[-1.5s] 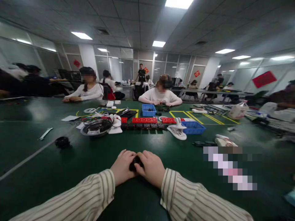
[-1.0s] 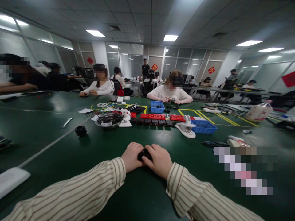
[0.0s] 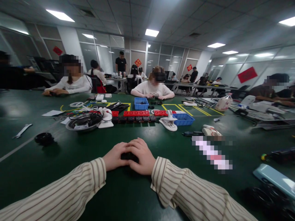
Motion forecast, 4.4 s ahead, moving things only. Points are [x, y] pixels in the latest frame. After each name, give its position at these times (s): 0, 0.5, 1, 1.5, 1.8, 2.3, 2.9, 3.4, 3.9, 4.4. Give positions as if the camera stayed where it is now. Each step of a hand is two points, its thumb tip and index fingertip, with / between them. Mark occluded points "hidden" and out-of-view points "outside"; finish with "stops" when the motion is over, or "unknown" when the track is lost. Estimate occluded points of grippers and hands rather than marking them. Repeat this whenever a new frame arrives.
black round plastic part: [129, 156] [131, 152] [132, 155] [133, 156] [132, 161] [135, 156] [133, 159] [133, 161] stops
left hand: [132, 162]/[133, 153] [132, 159]/[131, 152] [133, 164]/[136, 149] [135, 163]/[136, 154] [133, 167]/[138, 156] [136, 167]/[134, 157] [134, 174]/[138, 151] [134, 169]/[137, 157] [137, 174]/[138, 152] [132, 170]/[136, 159]
right hand: [128, 163]/[125, 154] [127, 155]/[132, 147] [134, 161]/[129, 150] [133, 158]/[132, 153] [134, 165]/[128, 165] [126, 161]/[135, 153] [128, 163]/[130, 152] [129, 160]/[131, 157] [127, 167]/[129, 154] [131, 165]/[128, 160]

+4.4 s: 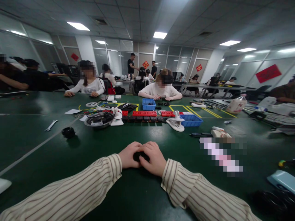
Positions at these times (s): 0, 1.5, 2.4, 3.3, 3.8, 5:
left hand: [140, 163]/[145, 154] [144, 172]/[145, 149] [139, 168]/[144, 159] [139, 169]/[143, 162] [145, 173]/[143, 157] [141, 168]/[143, 160]
right hand: [141, 158]/[138, 153] [139, 160]/[141, 147] [143, 166]/[137, 163] [141, 163]/[141, 170] [133, 164]/[140, 155] [138, 162]/[136, 158]

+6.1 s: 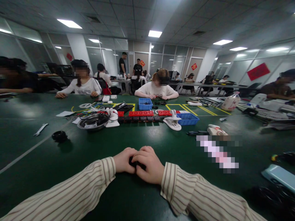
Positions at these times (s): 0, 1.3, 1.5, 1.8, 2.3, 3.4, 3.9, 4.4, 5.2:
left hand: [135, 170]/[137, 164] [139, 177]/[146, 157] [142, 176]/[144, 156] [138, 171]/[139, 162] [139, 175]/[144, 160] [140, 176]/[144, 156] [136, 171]/[138, 165] [141, 175]/[144, 157] [138, 173]/[142, 163]
right hand: [138, 167]/[132, 165] [135, 170]/[130, 164] [133, 164]/[138, 153] [135, 166]/[134, 160] [133, 172]/[131, 163] [131, 170]/[134, 155] [138, 169]/[133, 168] [129, 171]/[134, 156] [139, 172]/[131, 173]

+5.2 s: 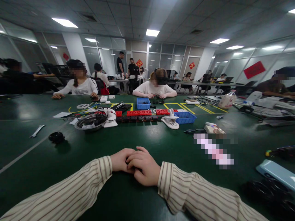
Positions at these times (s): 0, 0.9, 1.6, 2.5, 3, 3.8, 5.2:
black round plastic part: [133, 166] [133, 165] [135, 161] [136, 159] [134, 163] [133, 162] [136, 160]
left hand: [135, 172]/[140, 162] [134, 169]/[137, 162] [136, 169]/[139, 159] [139, 169]/[141, 157] [136, 170]/[141, 158] [136, 170]/[135, 164] [140, 174]/[141, 156]
right hand: [136, 171]/[129, 172] [136, 168]/[130, 170] [133, 165]/[131, 158] [132, 163]/[133, 156] [134, 168]/[129, 163] [139, 168]/[133, 170] [128, 166]/[134, 155]

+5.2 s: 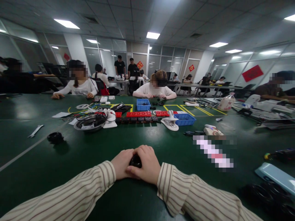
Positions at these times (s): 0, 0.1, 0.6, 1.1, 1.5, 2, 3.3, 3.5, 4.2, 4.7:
black round plastic part: [136, 161] [135, 161] [133, 167] [135, 163] [131, 165] [135, 162] [133, 166] [134, 163] [133, 167] [134, 163]
left hand: [139, 176]/[140, 157] [138, 172]/[138, 160] [134, 174]/[139, 161] [136, 170]/[136, 162] [134, 174]/[136, 164] [137, 170]/[136, 161] [133, 173]/[139, 163] [137, 178]/[140, 160] [134, 175]/[139, 164] [136, 172]/[138, 162]
right hand: [127, 168]/[134, 156] [130, 165]/[133, 158] [135, 173]/[129, 172] [132, 166]/[132, 160] [136, 171]/[136, 177] [130, 166]/[134, 159] [137, 173]/[127, 165] [128, 171]/[131, 158] [137, 172]/[128, 167] [130, 167]/[132, 161]

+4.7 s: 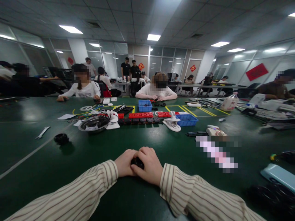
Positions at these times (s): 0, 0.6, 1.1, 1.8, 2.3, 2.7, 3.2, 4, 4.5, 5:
left hand: [139, 172]/[141, 162] [140, 176]/[145, 160] [139, 174]/[140, 162] [141, 179]/[142, 158] [137, 173]/[139, 166] [139, 181]/[143, 156] [137, 172]/[138, 164] [142, 174]/[140, 160] [136, 173]/[141, 163] [139, 171]/[138, 162]
right hand: [134, 167]/[135, 161] [135, 173]/[131, 165] [134, 167]/[135, 161] [130, 169]/[137, 156] [140, 168]/[134, 171] [133, 169]/[135, 158] [139, 168]/[135, 166] [132, 166]/[138, 158] [139, 171]/[134, 173] [134, 165]/[137, 159]

